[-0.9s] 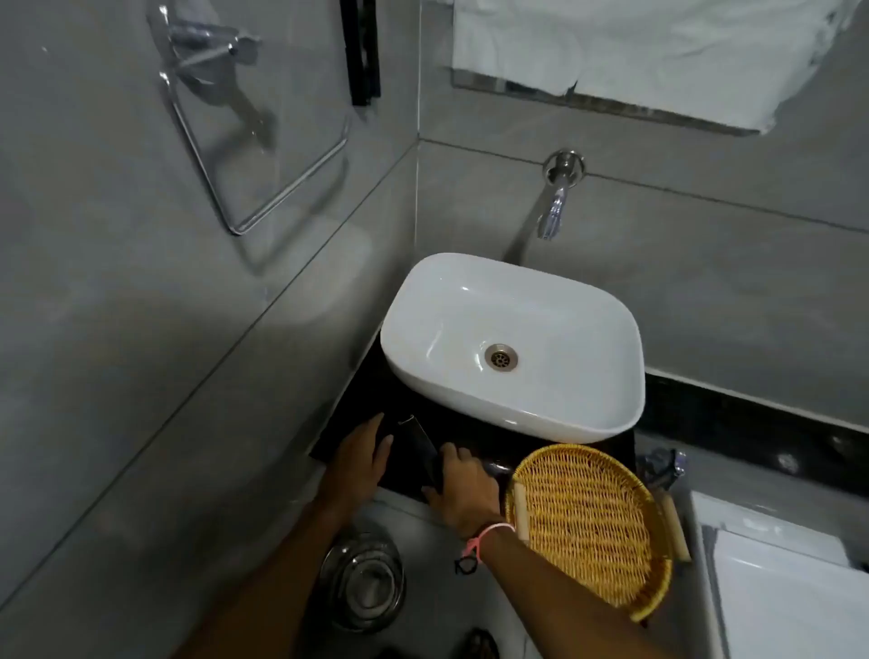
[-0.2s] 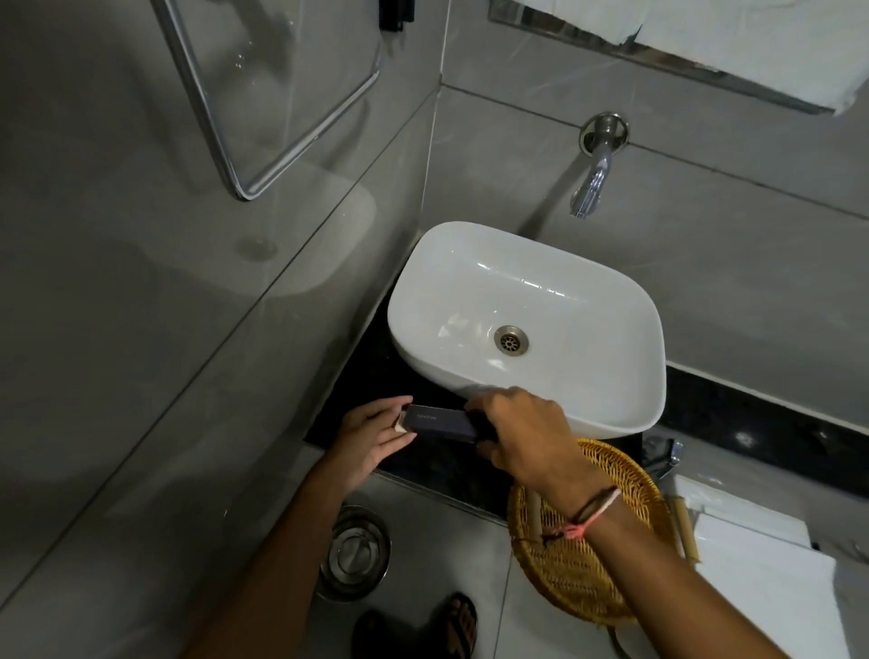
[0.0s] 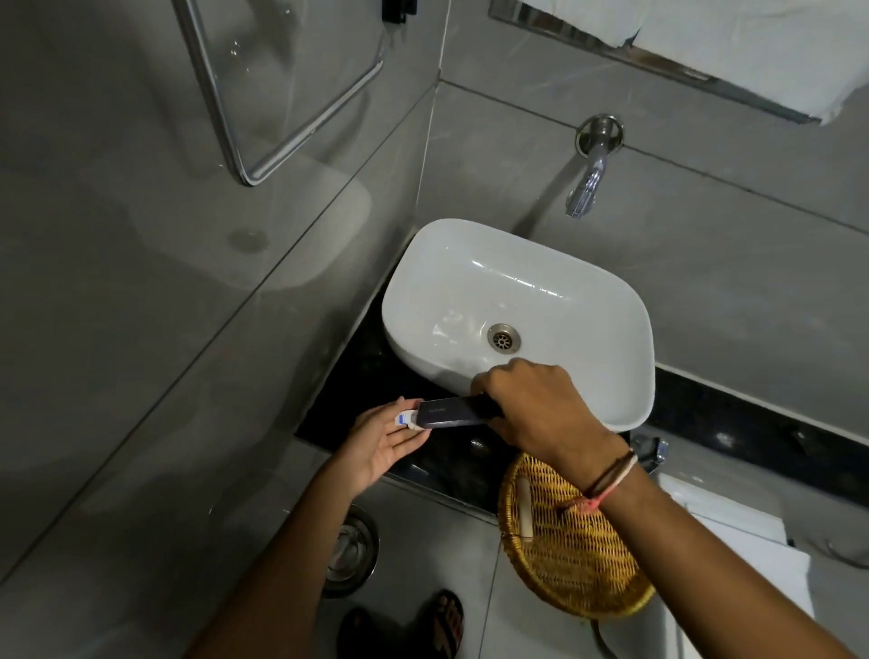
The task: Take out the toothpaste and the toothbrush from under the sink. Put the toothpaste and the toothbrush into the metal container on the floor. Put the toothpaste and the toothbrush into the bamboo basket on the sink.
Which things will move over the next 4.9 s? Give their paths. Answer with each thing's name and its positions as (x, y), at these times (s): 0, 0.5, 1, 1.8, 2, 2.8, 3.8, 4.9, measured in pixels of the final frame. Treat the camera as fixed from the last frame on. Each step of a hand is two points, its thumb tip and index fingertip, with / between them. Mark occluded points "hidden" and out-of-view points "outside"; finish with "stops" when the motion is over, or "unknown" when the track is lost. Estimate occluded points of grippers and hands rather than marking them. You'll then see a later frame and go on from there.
slim black box: (459, 412) (470, 415) (502, 419) (385, 590) (377, 582) (344, 558) hidden hidden
small blue and white toothpaste tube: (407, 419) (416, 426) (379, 431) (290, 575) (288, 575) (294, 583) (560, 473) (571, 493)
white toothbrush: hidden hidden (405, 418) (308, 540) (302, 544) (308, 558) (604, 503) (604, 485)
left hand: (406, 401)/(421, 406) (411, 425)/(418, 412) (366, 435)/(366, 426) (282, 584)/(278, 575) (281, 581)/(277, 573) (289, 581)/(286, 582) (556, 474)/(553, 440) (579, 478)/(576, 460)
right hand: (493, 408)/(477, 390) (503, 408)/(487, 389) (541, 429)/(527, 400) (400, 610)/(401, 586) (386, 591)/(389, 567) (370, 587)/(373, 517) (596, 524)/(597, 540) (605, 502)/(605, 502)

